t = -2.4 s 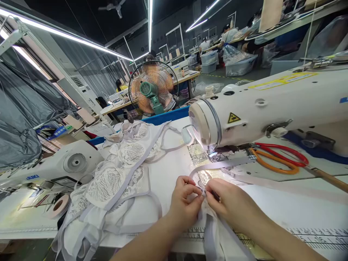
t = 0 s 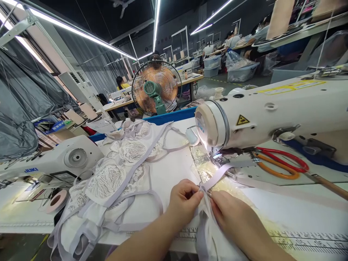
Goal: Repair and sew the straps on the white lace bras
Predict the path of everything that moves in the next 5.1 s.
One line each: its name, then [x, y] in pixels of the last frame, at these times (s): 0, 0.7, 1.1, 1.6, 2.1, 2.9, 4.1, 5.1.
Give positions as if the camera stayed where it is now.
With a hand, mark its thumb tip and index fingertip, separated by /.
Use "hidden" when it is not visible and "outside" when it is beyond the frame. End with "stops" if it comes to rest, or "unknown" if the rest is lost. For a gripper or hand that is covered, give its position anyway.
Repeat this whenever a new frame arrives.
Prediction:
white lace bra with lilac straps: [213, 236] [212, 235] [212, 236] [212, 231] [207, 228] [210, 227] [203, 228] [212, 232]
small metal thread snips: [210, 195] [206, 191] [203, 189] [211, 189] [204, 193] [205, 189] [200, 194] hidden
left hand: [202, 193]/[201, 197] [200, 191]/[199, 196] [201, 193]/[200, 198] [200, 188]/[196, 193] [200, 188]/[196, 194] [199, 192]/[195, 197] [197, 192]/[190, 194] [201, 199]/[198, 199]
right hand: [214, 196]/[220, 209] [208, 193]/[214, 205] [208, 193]/[210, 202] [214, 193]/[211, 195] [212, 198]/[209, 199] [210, 191]/[211, 198] [206, 199]/[211, 208] [205, 193]/[211, 205]

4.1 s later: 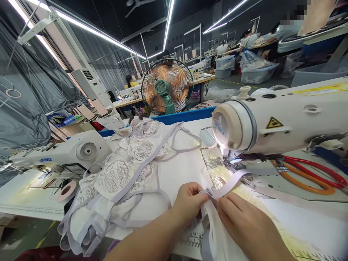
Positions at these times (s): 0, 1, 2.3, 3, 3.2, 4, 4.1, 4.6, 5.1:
white lace bra with lilac straps: [217, 236] [227, 242] [225, 244] [228, 249] [229, 249] [229, 249] [229, 249] [229, 255] [230, 249]
small metal thread snips: [214, 199] hidden [233, 209] [224, 203] [225, 202] [226, 206] [225, 206] [220, 201] [222, 200]
left hand: [211, 196]/[203, 198] [214, 204]/[211, 204] [214, 205]/[213, 210] [214, 207]/[213, 215] [213, 206]/[212, 213] [215, 208]/[212, 215] [215, 208]/[212, 215] [216, 209]/[214, 216] [212, 203]/[211, 213]
right hand: [221, 205]/[226, 216] [219, 199]/[226, 212] [221, 203]/[225, 215] [229, 210]/[229, 214] [230, 209]/[231, 215] [229, 214]/[236, 224] [229, 215]/[237, 225] [224, 210]/[234, 221] [226, 205]/[235, 217]

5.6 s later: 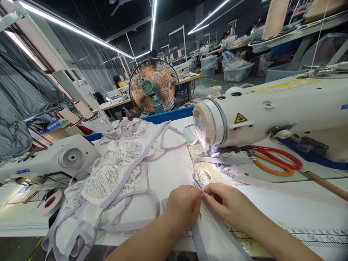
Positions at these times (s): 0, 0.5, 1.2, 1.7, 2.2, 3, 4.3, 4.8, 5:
white lace bra with lilac straps: [213, 235] [214, 235] [211, 237] [211, 239] [211, 243] [208, 238] [205, 233] stops
small metal thread snips: [215, 196] [220, 193] [211, 195] [203, 193] [199, 188] [200, 189] [208, 187] [213, 188] [215, 189]
left hand: [196, 197]/[199, 201] [199, 199]/[202, 203] [199, 197]/[198, 201] [197, 197]/[197, 202] [195, 194]/[196, 201] [193, 195]/[194, 200] [196, 189]/[194, 195] [195, 190]/[195, 194] [194, 191]/[196, 194]
right hand: [206, 192]/[210, 202] [208, 190]/[212, 199] [214, 199]/[208, 183] [208, 199]/[214, 211] [205, 193]/[210, 201] [205, 194]/[209, 205] [197, 181]/[203, 191] [199, 180]/[203, 192] [210, 187]/[205, 188]

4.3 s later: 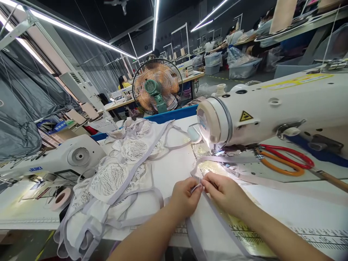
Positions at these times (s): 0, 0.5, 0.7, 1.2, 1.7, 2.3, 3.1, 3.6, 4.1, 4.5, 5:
white lace bra with lilac straps: [210, 231] [212, 234] [211, 233] [209, 231] [210, 235] [206, 230] [205, 225] [205, 223] [206, 226] [204, 227] [203, 230]
small metal thread snips: [213, 186] [219, 187] [221, 187] [205, 186] [199, 180] hidden hidden hidden hidden [210, 185] [209, 194]
left hand: [201, 187]/[199, 193] [200, 188]/[199, 192] [199, 189]/[201, 192] [200, 189]/[201, 192] [199, 189]/[200, 193] [200, 188]/[204, 193] [197, 187]/[196, 192] [197, 187]/[197, 191] [197, 187]/[195, 191] [192, 189]/[193, 185] [204, 182]/[214, 173]
right hand: [202, 180]/[208, 190] [204, 178]/[208, 190] [216, 185]/[210, 186] [208, 189]/[212, 200] [206, 187]/[206, 193] [202, 183]/[200, 188] [204, 185]/[202, 189] [203, 185]/[198, 189] [207, 182]/[202, 188] [209, 175]/[199, 177] [222, 196]/[214, 205]

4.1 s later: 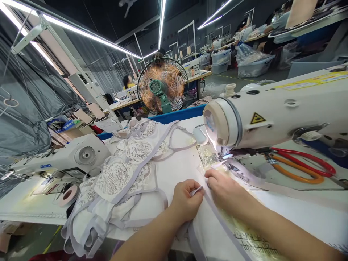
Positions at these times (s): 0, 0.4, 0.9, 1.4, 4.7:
white lace bra with lilac straps: [211, 232] [209, 233] [208, 235] [208, 245] [194, 234]
small metal thread snips: hidden [216, 189] [215, 198] hidden hidden
left hand: [202, 191]/[200, 195] [197, 192]/[197, 188] [209, 186]/[220, 177] [216, 205]/[218, 207] [191, 167]/[188, 173]
right hand: [212, 186]/[207, 192] [216, 179]/[204, 180] [228, 202]/[220, 210] unknown

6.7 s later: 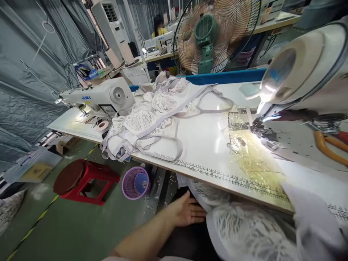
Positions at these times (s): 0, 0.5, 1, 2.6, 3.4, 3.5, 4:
white lace bra with lilac straps: hidden [219, 223] [217, 227] [211, 231] [219, 234] [218, 233] [222, 239]
left hand: [192, 187]/[201, 200] [183, 183]/[182, 188] [181, 228]/[186, 227] [215, 233]/[216, 225] [203, 218]/[212, 198] [201, 214]/[206, 202] [208, 219]/[202, 224]

